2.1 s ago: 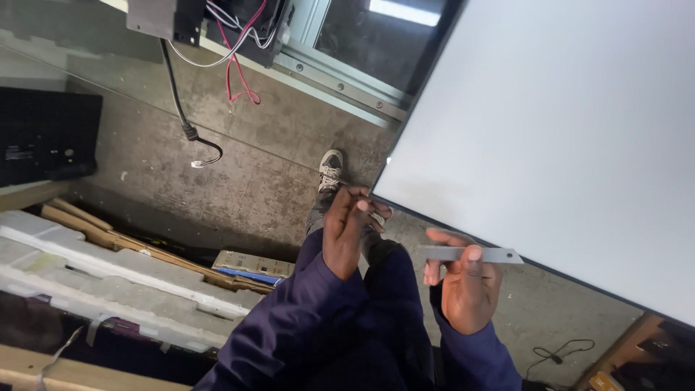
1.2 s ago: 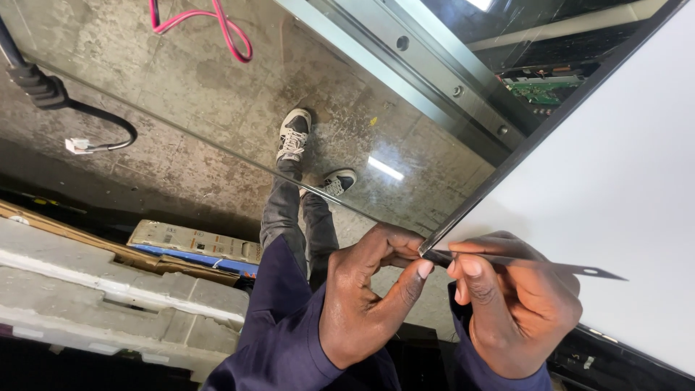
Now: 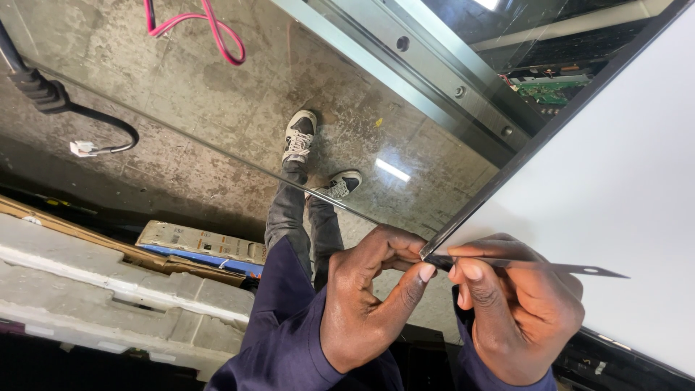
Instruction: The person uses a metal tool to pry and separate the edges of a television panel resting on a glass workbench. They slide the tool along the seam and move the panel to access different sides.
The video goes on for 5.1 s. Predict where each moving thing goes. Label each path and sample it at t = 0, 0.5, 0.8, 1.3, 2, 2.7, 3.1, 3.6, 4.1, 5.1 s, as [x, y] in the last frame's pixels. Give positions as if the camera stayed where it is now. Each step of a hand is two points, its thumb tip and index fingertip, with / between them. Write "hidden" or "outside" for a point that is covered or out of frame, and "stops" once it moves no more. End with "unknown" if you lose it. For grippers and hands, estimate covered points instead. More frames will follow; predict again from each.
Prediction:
flat metal utility blade: [528, 265] [545, 310] [521, 294] stops
right hand: [467, 258]/[460, 260] [475, 296]/[465, 270] [467, 278]/[476, 243] [462, 278]/[458, 262] stops

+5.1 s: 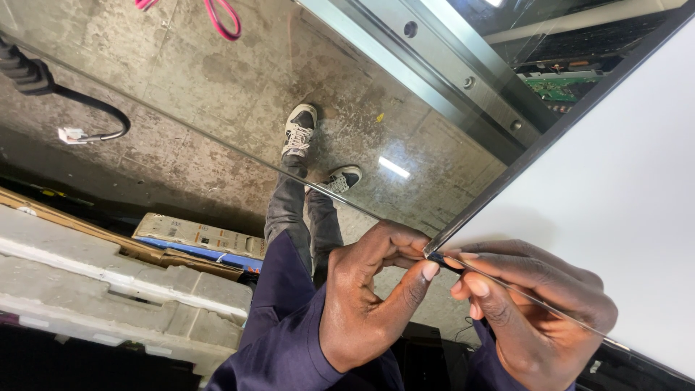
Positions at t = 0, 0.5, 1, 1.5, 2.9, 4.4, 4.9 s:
flat metal utility blade: [528, 296] [528, 298] [529, 296] [524, 295] hidden [508, 249] [503, 257]
left hand: [432, 262]/[428, 252] [431, 261]/[429, 253] [427, 260]/[429, 253] [420, 263]/[434, 262] [419, 273]/[421, 271] [431, 273]/[430, 266] [428, 272]/[428, 267]
right hand: [470, 276]/[465, 261] [469, 277]/[463, 263] [472, 277]/[465, 262] [469, 279]/[464, 263] [551, 291]/[511, 280] [456, 258]/[465, 274] [459, 258]/[475, 272]

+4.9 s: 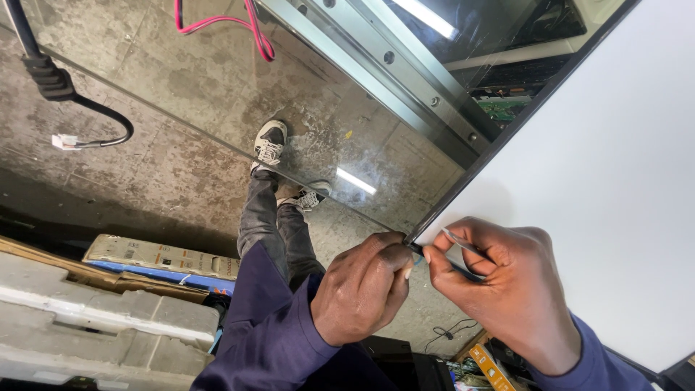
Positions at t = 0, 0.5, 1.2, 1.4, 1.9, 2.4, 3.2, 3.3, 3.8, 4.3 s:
left hand: [406, 264]/[407, 259] [428, 263]/[413, 270] [421, 259]/[417, 275] [422, 257]/[413, 277] [421, 257]/[415, 274] [419, 255]/[414, 275] [418, 256]/[416, 273] [418, 255]/[416, 273] [419, 255]/[415, 273] [417, 263]/[409, 268]
right hand: [432, 251]/[447, 261] [428, 251]/[443, 262] [434, 249]/[433, 256] [435, 251]/[441, 259] [431, 251]/[442, 262] [435, 253]/[447, 270] [430, 252]/[439, 259] [430, 252]/[437, 259] [432, 253]/[439, 267] [500, 252]/[474, 257]

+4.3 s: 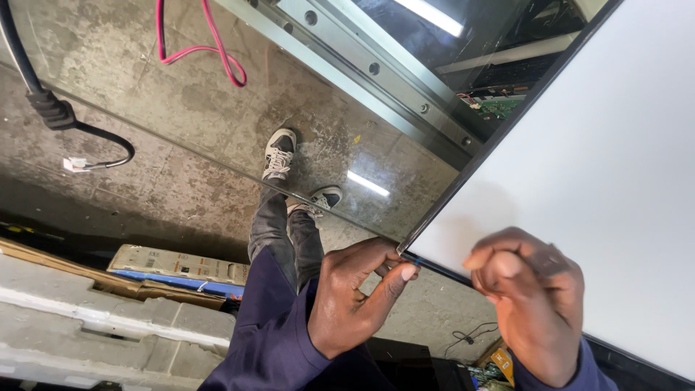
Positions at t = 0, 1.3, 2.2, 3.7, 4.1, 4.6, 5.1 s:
left hand: [410, 270]/[405, 274] [402, 253]/[400, 240] stops
right hand: [492, 257]/[467, 262] [442, 292]/[446, 269] [443, 285]/[446, 266] [440, 294]/[447, 267] stops

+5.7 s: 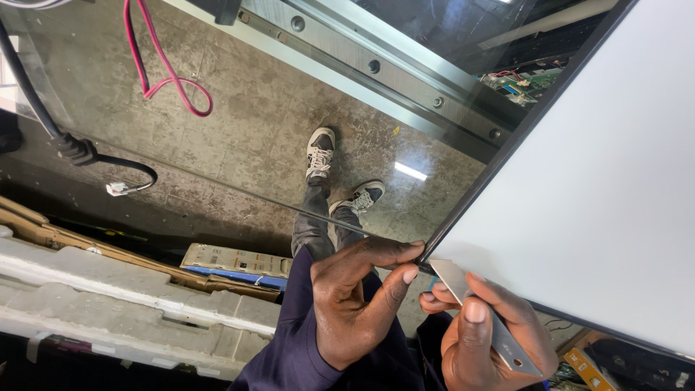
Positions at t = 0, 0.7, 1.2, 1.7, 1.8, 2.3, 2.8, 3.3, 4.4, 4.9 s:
flat metal utility blade: [486, 317] [486, 317] [486, 316] [486, 314] [486, 313] [485, 312] [485, 313] [550, 361] [514, 235] [516, 226]
right hand: [470, 305]/[479, 276] [469, 307]/[479, 276] [469, 308]/[480, 275] [470, 304]/[479, 272] [470, 304]/[479, 272] [467, 305]/[477, 271] [469, 297]/[473, 272] [532, 325]/[488, 319] [439, 243]/[445, 264] [442, 241]/[440, 255]

